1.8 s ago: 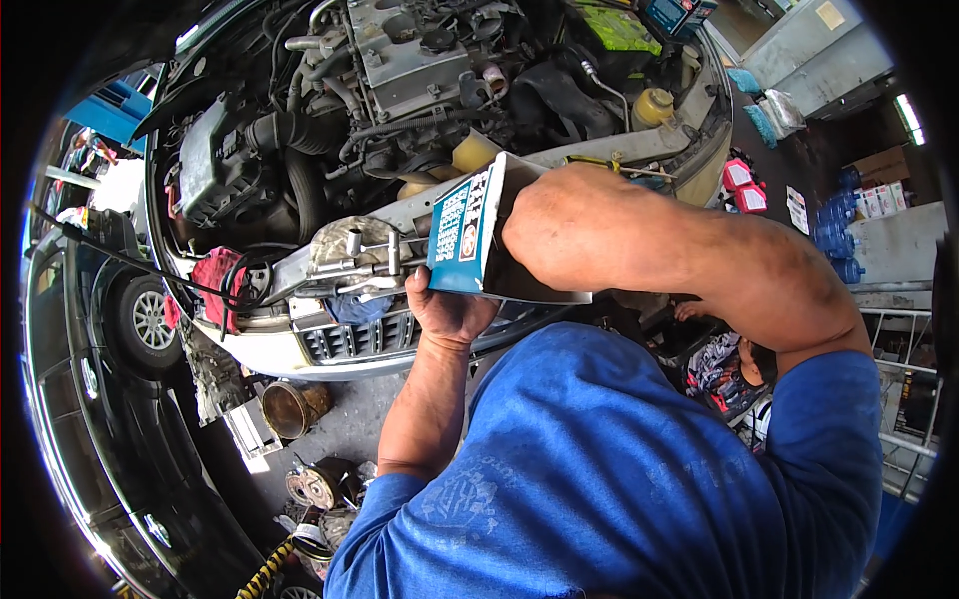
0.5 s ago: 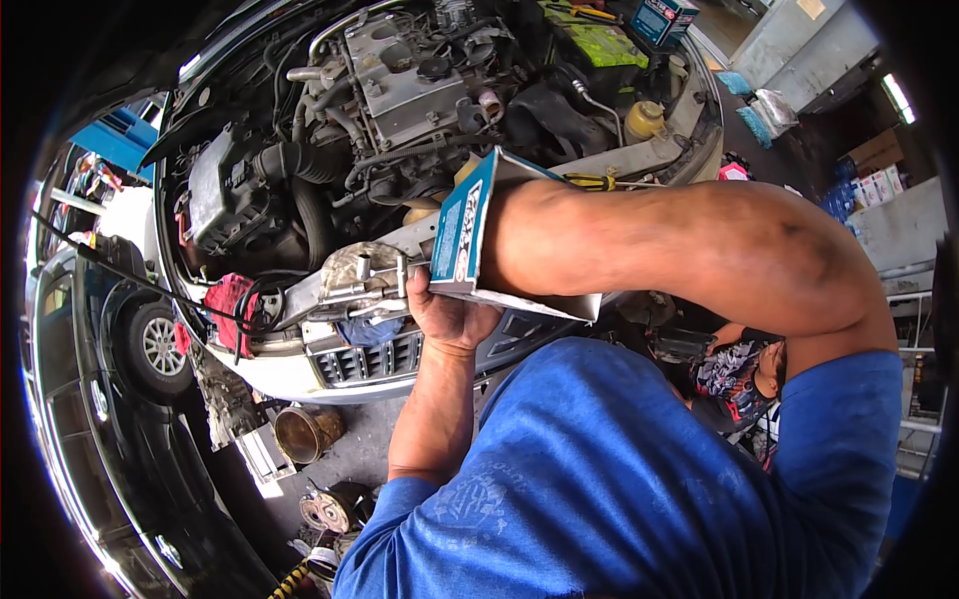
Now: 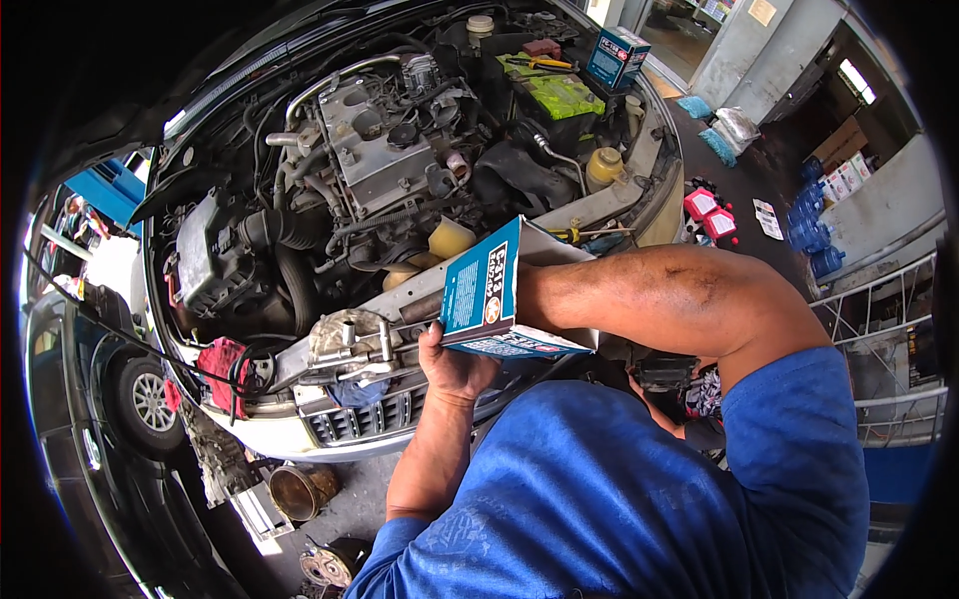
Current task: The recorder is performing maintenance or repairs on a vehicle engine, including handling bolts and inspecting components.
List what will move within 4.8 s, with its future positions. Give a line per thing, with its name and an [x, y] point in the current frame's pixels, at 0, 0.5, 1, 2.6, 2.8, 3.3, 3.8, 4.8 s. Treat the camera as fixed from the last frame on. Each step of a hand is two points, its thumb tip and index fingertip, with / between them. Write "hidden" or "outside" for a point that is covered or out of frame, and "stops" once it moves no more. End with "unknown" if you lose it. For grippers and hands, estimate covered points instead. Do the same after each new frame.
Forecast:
open teal cardboard filter box: [502, 295] [499, 292] [510, 315] [531, 185] [543, 147] [559, 69] stops
left hand: [428, 326]/[477, 291] [430, 304]/[478, 270] [417, 322]/[462, 286] [480, 210]/[510, 185] [497, 163]/[520, 143] [519, 83]/[532, 73] [539, 65]/[517, 62] [525, 92]/[517, 93]
right hand: [489, 299]/[473, 290] [528, 308]/[521, 305] [602, 252]/[600, 240] [638, 200]/[636, 198] [637, 204]/[635, 202] [665, 229]/[662, 225] [611, 87]/[605, 86] [619, 73]/[616, 71]

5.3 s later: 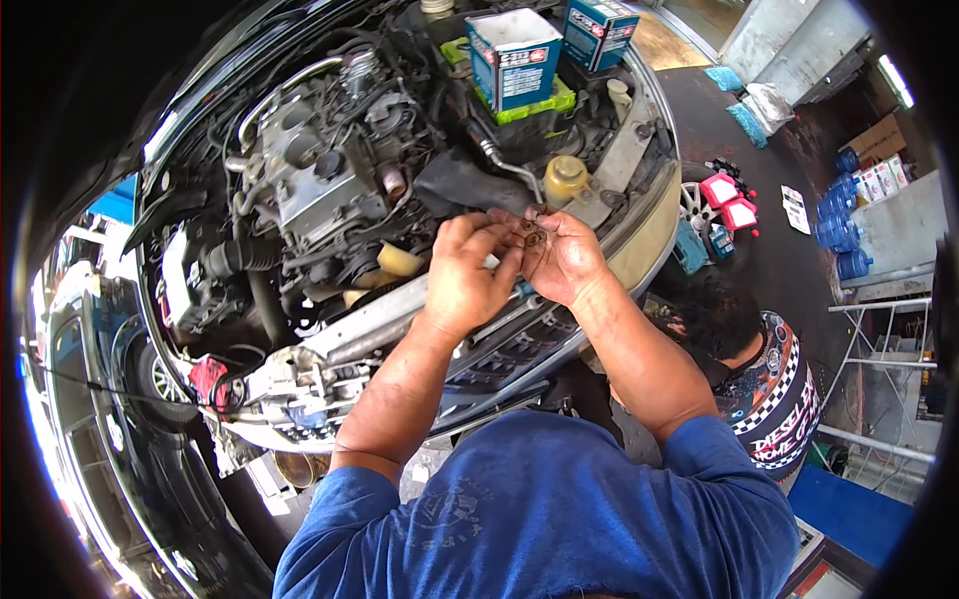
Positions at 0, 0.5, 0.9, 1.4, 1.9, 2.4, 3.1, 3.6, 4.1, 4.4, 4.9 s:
handful of dark metal bolts: [532, 235] [442, 312] [387, 351] [391, 311] hidden hidden hidden [387, 271] [393, 269] [399, 276] [397, 287]
left hand: [511, 253]/[506, 228] [431, 340]/[425, 333] [378, 352]/[384, 353] [347, 315]/[350, 316] [232, 192]/[236, 194] [242, 148]/[235, 157] [229, 148]/[223, 149] [375, 272]/[383, 255] [361, 248]/[366, 250] [231, 156]/[236, 159] [245, 131]/[248, 133]
right hand: [540, 216]/[529, 216] [454, 306]/[445, 308] [393, 349]/[392, 357] [387, 312]/[395, 310] [399, 285]/[408, 278] [402, 294]/[405, 288] [399, 294]/[401, 289] [395, 278]/[398, 270] [394, 276]/[401, 263] [388, 282]/[395, 268] [394, 292]/[397, 272]

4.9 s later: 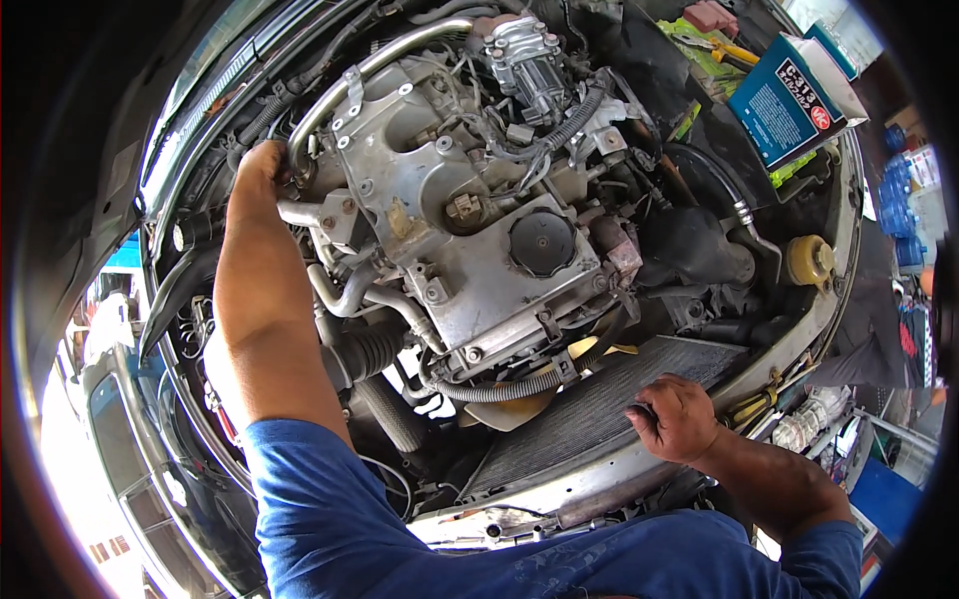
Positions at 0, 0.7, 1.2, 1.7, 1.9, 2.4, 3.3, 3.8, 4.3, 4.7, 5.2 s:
handful of dark metal bolts: [641, 412] [640, 416] [635, 419] [636, 420] [639, 407] [647, 456] [655, 537] [605, 577] outside outside outside
left hand: [288, 144]/[292, 146] [284, 147]/[285, 159] [277, 141]/[285, 157] [264, 150]/[271, 159] [257, 153]/[262, 153] [316, 314]/[313, 296] [655, 569]/[643, 569] [596, 584]/[587, 579] outside outside/[546, 598] outside/[484, 596]
right hand: [631, 413]/[644, 395] [626, 419]/[639, 404] [627, 418]/[639, 403] [626, 420]/[637, 406] [628, 410]/[641, 401] [617, 390]/[628, 379] [657, 533]/[630, 538] [592, 565]/[576, 563] outside outside outside

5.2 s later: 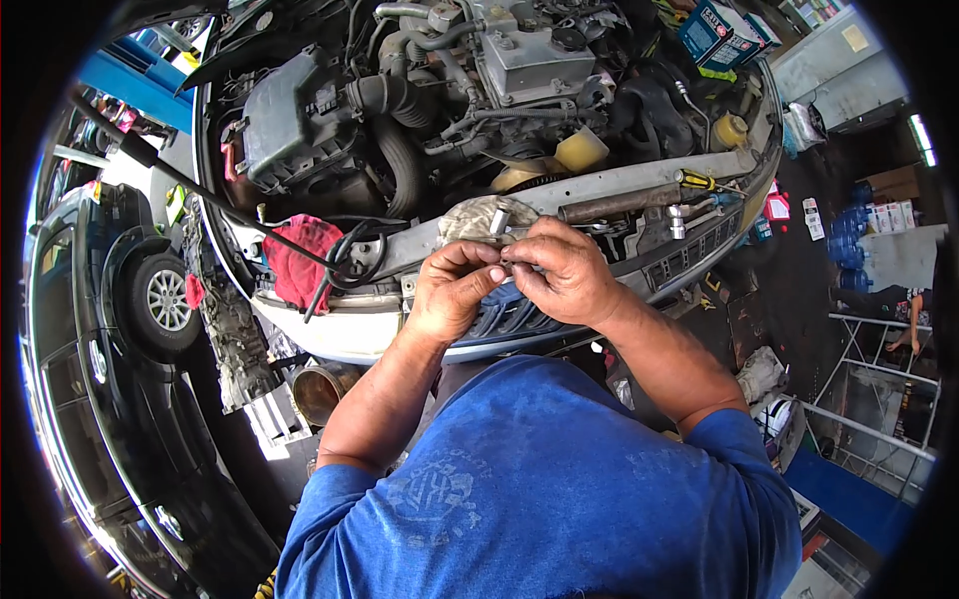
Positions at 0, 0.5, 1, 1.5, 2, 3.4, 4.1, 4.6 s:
handful of dark metal bolts: [506, 268] [521, 252] hidden hidden hidden hidden hidden hidden
left hand: [494, 270]/[493, 255] [505, 260]/[502, 246] [458, 147]/[458, 150] [397, 2]/[389, 7] outside outside outside outside
right hand: [519, 267]/[510, 253] [520, 256]/[516, 237] [543, 100]/[538, 89] [523, 35]/[525, 30] [530, 36]/[534, 33] [524, 29]/[531, 29] [532, 27]/[541, 26] [533, 30]/[542, 31]

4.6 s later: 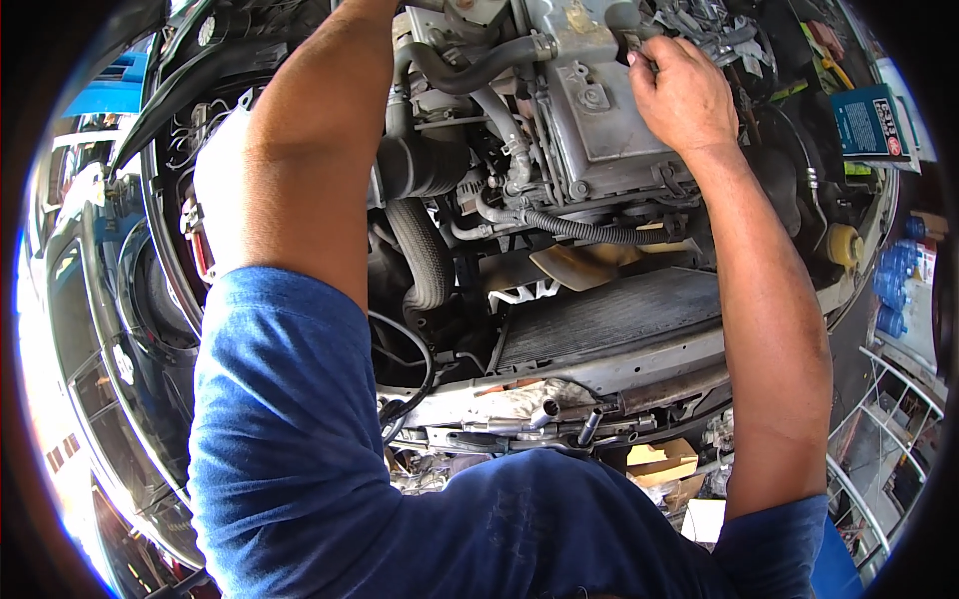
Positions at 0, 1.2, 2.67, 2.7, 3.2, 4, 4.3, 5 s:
left hand: outside [656, 60]/[642, 45] outside outside outside outside stops
right hand: [641, 57]/[654, 58] [654, 70]/[677, 9] [640, 65]/[646, 23] [640, 65]/[644, 22] [637, 61]/[650, 23] [638, 66]/[645, 30] stops

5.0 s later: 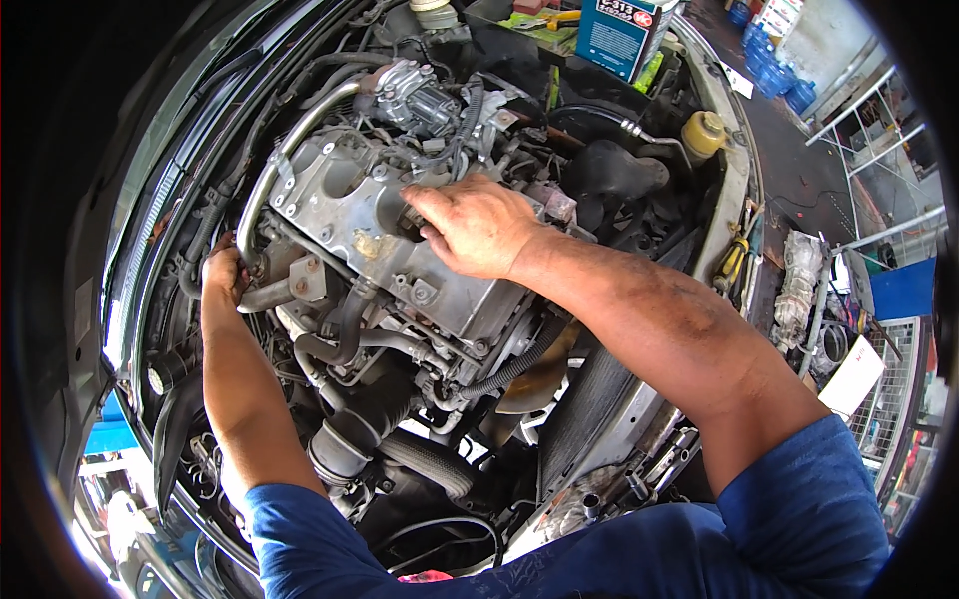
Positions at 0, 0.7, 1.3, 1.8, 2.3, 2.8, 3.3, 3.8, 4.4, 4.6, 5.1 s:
left hand: [237, 251]/[235, 228] [228, 246]/[232, 230] [230, 216]/[230, 225] [267, 212]/[239, 237] [278, 210]/[248, 235] [268, 216]/[240, 243] [271, 219]/[242, 237] [262, 246]/[236, 243] [258, 259]/[223, 251] [240, 268]/[203, 259] [267, 263]/[208, 274]
right hand: [434, 232]/[414, 195] [428, 235]/[416, 210] [428, 232]/[420, 209] [433, 225]/[416, 190] [441, 224]/[430, 196] [434, 229]/[416, 193] [432, 232]/[417, 195] [438, 223]/[423, 188] [433, 231]/[420, 196] [422, 239]/[410, 213] [418, 250]/[414, 216]

